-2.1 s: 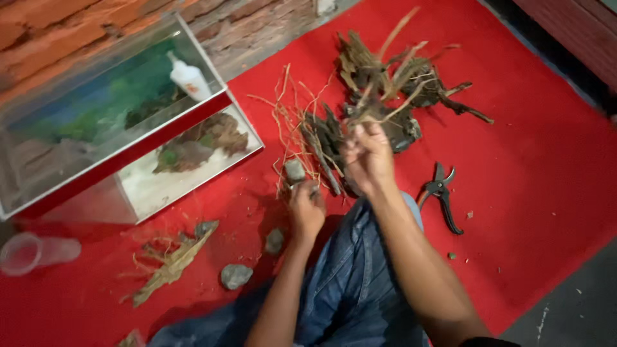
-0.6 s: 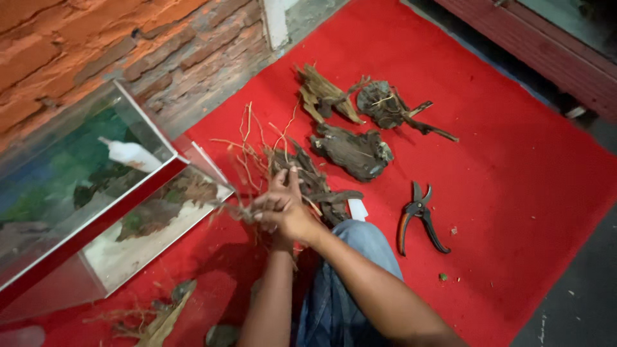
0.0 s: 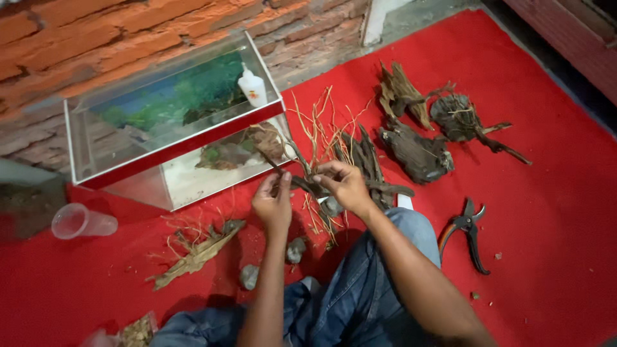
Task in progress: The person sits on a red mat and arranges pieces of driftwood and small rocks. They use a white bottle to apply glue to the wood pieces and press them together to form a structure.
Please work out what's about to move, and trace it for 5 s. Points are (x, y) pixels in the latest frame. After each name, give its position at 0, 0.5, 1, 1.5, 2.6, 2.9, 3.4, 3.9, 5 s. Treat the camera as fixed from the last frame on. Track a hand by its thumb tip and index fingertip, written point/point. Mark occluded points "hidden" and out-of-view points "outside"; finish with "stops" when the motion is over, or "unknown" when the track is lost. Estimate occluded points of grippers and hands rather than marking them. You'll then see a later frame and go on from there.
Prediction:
pale branching root twig: (304, 162) (299, 167) (300, 163) (299, 166) (303, 168) (300, 173) (297, 175) (290, 179) (301, 178)
dark slender driftwood stick: (286, 175) (275, 177) (274, 178) (288, 176) (300, 180) (294, 184) (287, 189) (280, 189) (293, 185)
left hand: (288, 175)/(284, 174) (282, 180)/(281, 180) (284, 183)/(283, 181) (296, 185)/(292, 181) (309, 190)/(303, 181) (302, 192)/(298, 186) (293, 195)/(289, 187) (287, 196)/(281, 187) (298, 197)/(292, 185)
right hand: (314, 179)/(315, 172) (309, 185)/(310, 178) (310, 184)/(310, 174) (308, 187)/(310, 180) (311, 182)/(313, 176) (307, 187)/(304, 178) (309, 187)/(303, 179) (308, 187)/(302, 176) (302, 193)/(305, 192)

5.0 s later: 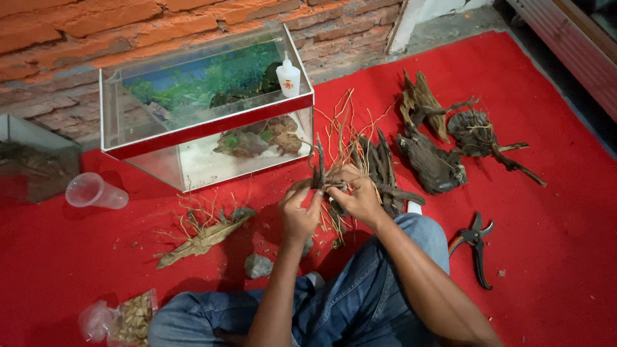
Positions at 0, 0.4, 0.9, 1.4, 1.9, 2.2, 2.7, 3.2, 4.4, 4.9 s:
pale branching root twig: (326, 172) (327, 170) (315, 165) (307, 167) (316, 176) (318, 177) (321, 177) (322, 176) (276, 172) (269, 188)
dark slender driftwood stick: (317, 177) (317, 178) (305, 179) (297, 182) (304, 185) (309, 184) (314, 185) (315, 184) (261, 215) (254, 224)
left hand: (320, 190)/(316, 178) (321, 190)/(318, 178) (317, 191)/(315, 186) (308, 196)/(310, 189) (316, 206)/(317, 198) (315, 203)/(315, 195) (317, 200)/(313, 189) (319, 202)/(312, 188) (262, 229)/(254, 216) (256, 246)/(248, 235)
right hand: (325, 186)/(328, 186) (325, 186)/(328, 185) (326, 187)/(319, 184) (326, 186)/(320, 181) (317, 205)/(322, 200) (318, 202)/(327, 203) (320, 197)/(327, 201) (319, 195)/(326, 199) (278, 207)/(279, 209) (266, 225)/(263, 222)

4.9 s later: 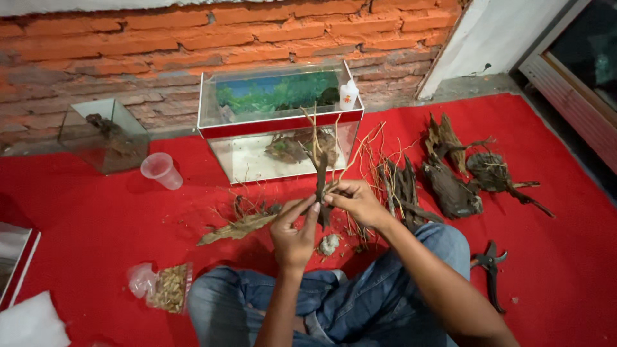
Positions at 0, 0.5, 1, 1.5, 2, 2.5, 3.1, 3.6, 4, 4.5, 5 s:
pale branching root twig: (330, 169) (319, 170) (323, 169) (323, 169) (320, 171) (320, 172) (319, 175) (313, 181) (308, 179) (298, 179) (261, 190)
dark slender driftwood stick: (321, 188) (315, 197) (316, 196) (307, 192) (309, 189) (310, 188) (309, 190) (303, 192) (299, 191) (299, 201) (277, 204)
left hand: (319, 205)/(315, 196) (311, 206)/(307, 197) (318, 210)/(309, 192) (314, 208)/(300, 191) (316, 207)/(299, 190) (316, 206)/(302, 189) (318, 207)/(305, 193) (306, 202)/(299, 197) (304, 204)/(296, 197) (296, 207)/(293, 199) (285, 215)/(280, 202)
right hand: (323, 198)/(320, 196) (316, 201)/(318, 200) (316, 198)/(316, 194) (324, 192)/(322, 192) (319, 199)/(318, 200) (318, 200)/(315, 198) (312, 203)/(313, 201) (304, 208)/(310, 201) (303, 210)/(311, 206) (295, 215)/(307, 206) (345, 204)/(345, 188)

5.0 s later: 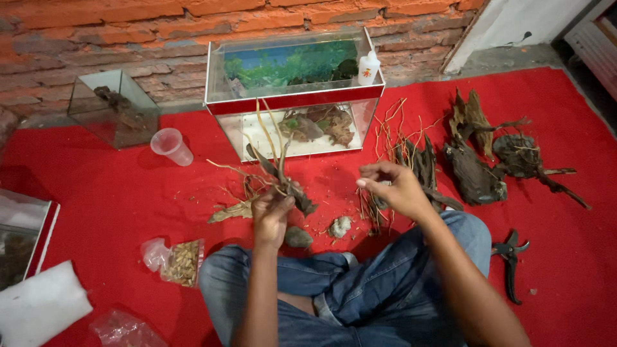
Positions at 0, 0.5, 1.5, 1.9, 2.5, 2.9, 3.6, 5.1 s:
pale branching root twig: (270, 172) (277, 179) (309, 178) (320, 186) (327, 187) (321, 188) (319, 174) (349, 182)
dark slender driftwood stick: (287, 187) (291, 198) (306, 194) (312, 198) (317, 201) (311, 202) (314, 196) (280, 206)
left hand: (295, 199)/(290, 185) (296, 219)/(291, 199) (318, 199)/(302, 192) (316, 207)/(310, 201) (321, 209)/(317, 196) (317, 210)/(310, 203) (325, 202)/(313, 197) (288, 216)/(279, 213)
right hand: (358, 189)/(359, 172) (360, 197)/(359, 193) (358, 195)/(357, 192) (357, 195)/(357, 192) (367, 202)/(367, 201) (365, 203)/(368, 204) (359, 202)/(357, 199) (354, 200)/(352, 198)

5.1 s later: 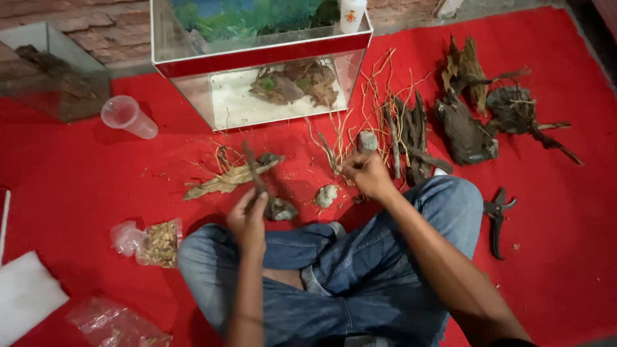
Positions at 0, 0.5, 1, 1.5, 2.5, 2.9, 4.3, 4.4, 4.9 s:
pale branching root twig: (333, 154) (336, 151) (342, 154) (336, 154) (335, 141) (335, 141) (335, 141) (335, 141) hidden
dark slender driftwood stick: (257, 180) (253, 192) (254, 192) (255, 191) (261, 187) (282, 159) (289, 161) (288, 163) (283, 137)
left hand: (268, 191)/(257, 187) (263, 206)/(255, 202) (264, 208)/(258, 203) (265, 208)/(258, 202) (269, 203)/(266, 197) (299, 175)/(297, 174) (296, 176)/(296, 179) (296, 174)/(296, 178) (294, 155)/(295, 155)
right hand: (339, 169)/(337, 167) (340, 170)/(338, 165) (339, 171)/(347, 168) (332, 189)/(336, 187) (308, 189)/(304, 187) (314, 163)/(312, 156) (302, 169)/(300, 171) (303, 167)/(301, 168) (301, 149)/(297, 144)

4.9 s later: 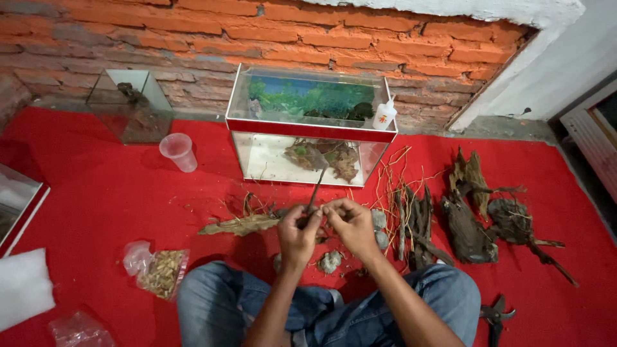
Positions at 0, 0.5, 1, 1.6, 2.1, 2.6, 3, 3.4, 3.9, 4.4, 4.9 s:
dark slender driftwood stick: (313, 198) (313, 196) (308, 190) (311, 185) (312, 187) (313, 188) (314, 191) (316, 193) (307, 187) (306, 197) (305, 197)
left hand: (319, 214)/(319, 215) (318, 210)/(317, 207) (321, 199)/(324, 203) (323, 196)/(327, 201) (321, 196)/(326, 200) (326, 197)/(328, 200) (325, 200)/(327, 203) (320, 199)/(324, 202) (312, 198)/(318, 201) (314, 206)/(317, 206) (313, 205)/(316, 206)
right hand: (325, 210)/(323, 206) (326, 210)/(323, 205) (326, 201)/(323, 197) (329, 198)/(327, 192) (330, 195)/(328, 193) (330, 196)/(330, 191) (331, 199)/(329, 194) (332, 199)/(328, 195) (336, 198)/(334, 195) (325, 229)/(322, 225) (326, 237)/(324, 236)

